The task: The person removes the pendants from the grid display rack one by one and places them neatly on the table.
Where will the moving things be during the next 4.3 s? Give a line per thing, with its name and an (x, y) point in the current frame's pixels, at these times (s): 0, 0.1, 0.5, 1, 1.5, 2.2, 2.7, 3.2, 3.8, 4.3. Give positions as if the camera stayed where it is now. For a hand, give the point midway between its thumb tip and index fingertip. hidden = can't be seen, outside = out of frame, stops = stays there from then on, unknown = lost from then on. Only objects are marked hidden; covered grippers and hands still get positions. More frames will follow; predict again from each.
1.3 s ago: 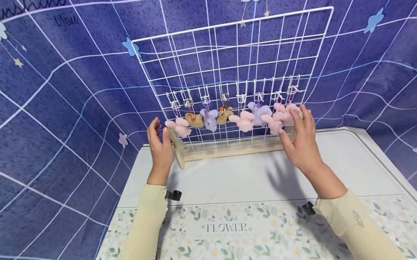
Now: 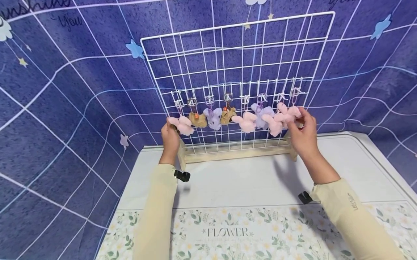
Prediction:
pink plush bunny pendant: (288, 115) (288, 114) (288, 118) (302, 120) (310, 112) (294, 134) (285, 153) (286, 166) (288, 181) (288, 181)
right hand: (290, 113) (290, 113) (283, 118) (295, 113) (302, 102) (284, 134) (279, 153) (275, 167) (279, 186) (279, 185)

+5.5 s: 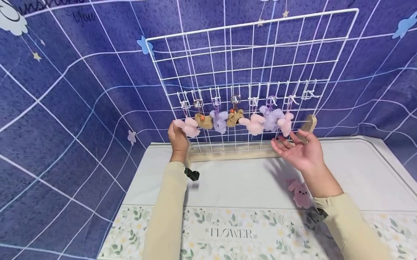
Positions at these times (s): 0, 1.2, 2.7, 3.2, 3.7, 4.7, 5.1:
pink plush bunny pendant: (285, 125) (287, 136) (287, 161) (285, 167) (282, 183) (281, 190) (280, 190)
right hand: (288, 130) (290, 121) (278, 157) (279, 161) (275, 175) (275, 186) (277, 184)

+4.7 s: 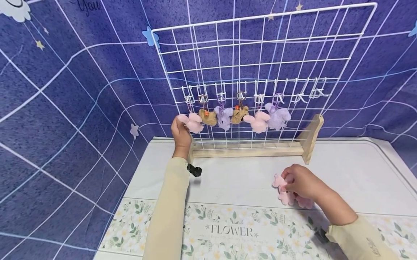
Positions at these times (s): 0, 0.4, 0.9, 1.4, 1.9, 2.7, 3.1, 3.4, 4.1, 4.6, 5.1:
purple plush bunny pendant: (278, 116) (278, 116) (278, 116) (278, 116) (275, 118) (271, 121) (274, 124) (275, 124) (278, 124) (280, 125) (275, 138)
right hand: (278, 185) (280, 184) (278, 152) (279, 130) (281, 124) (271, 124) (272, 125) (274, 126) (275, 126) (280, 129) (270, 138)

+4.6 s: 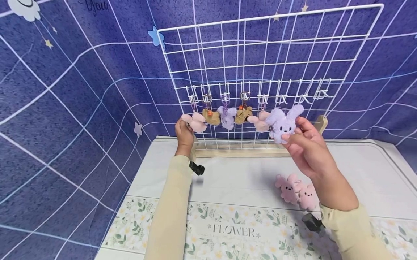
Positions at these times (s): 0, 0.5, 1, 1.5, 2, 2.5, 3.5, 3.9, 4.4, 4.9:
purple plush bunny pendant: (284, 126) (279, 139) (272, 148) (268, 163) (270, 180) (273, 199) (271, 191) stops
right hand: (284, 130) (274, 138) (268, 148) (267, 160) (268, 175) (270, 190) (266, 174) (259, 138) (265, 130) (261, 124)

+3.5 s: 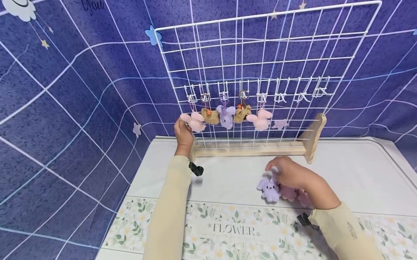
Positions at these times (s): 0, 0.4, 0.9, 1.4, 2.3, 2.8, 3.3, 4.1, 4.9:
pink plush bunny pendant: (261, 121) (261, 121) (261, 122) (261, 128) (268, 122) (260, 131) (261, 139) (258, 158) (252, 173)
right hand: (266, 173) (258, 137) (264, 128) (260, 122) (266, 117) (258, 132) (253, 137) (249, 157) (245, 173)

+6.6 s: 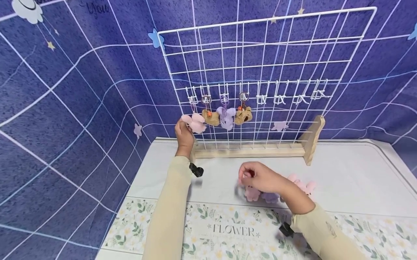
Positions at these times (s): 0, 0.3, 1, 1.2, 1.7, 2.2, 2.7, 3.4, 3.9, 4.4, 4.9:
brown plush capybara pendant: (243, 116) (243, 116) (243, 116) (249, 118) (250, 123) (254, 125) (245, 142) (238, 156) (233, 170) (232, 182) (232, 187)
right hand: (238, 181) (248, 147) (249, 122) (250, 121) (253, 116) (256, 117) (244, 130) (231, 154) (225, 169) (225, 184) (226, 189)

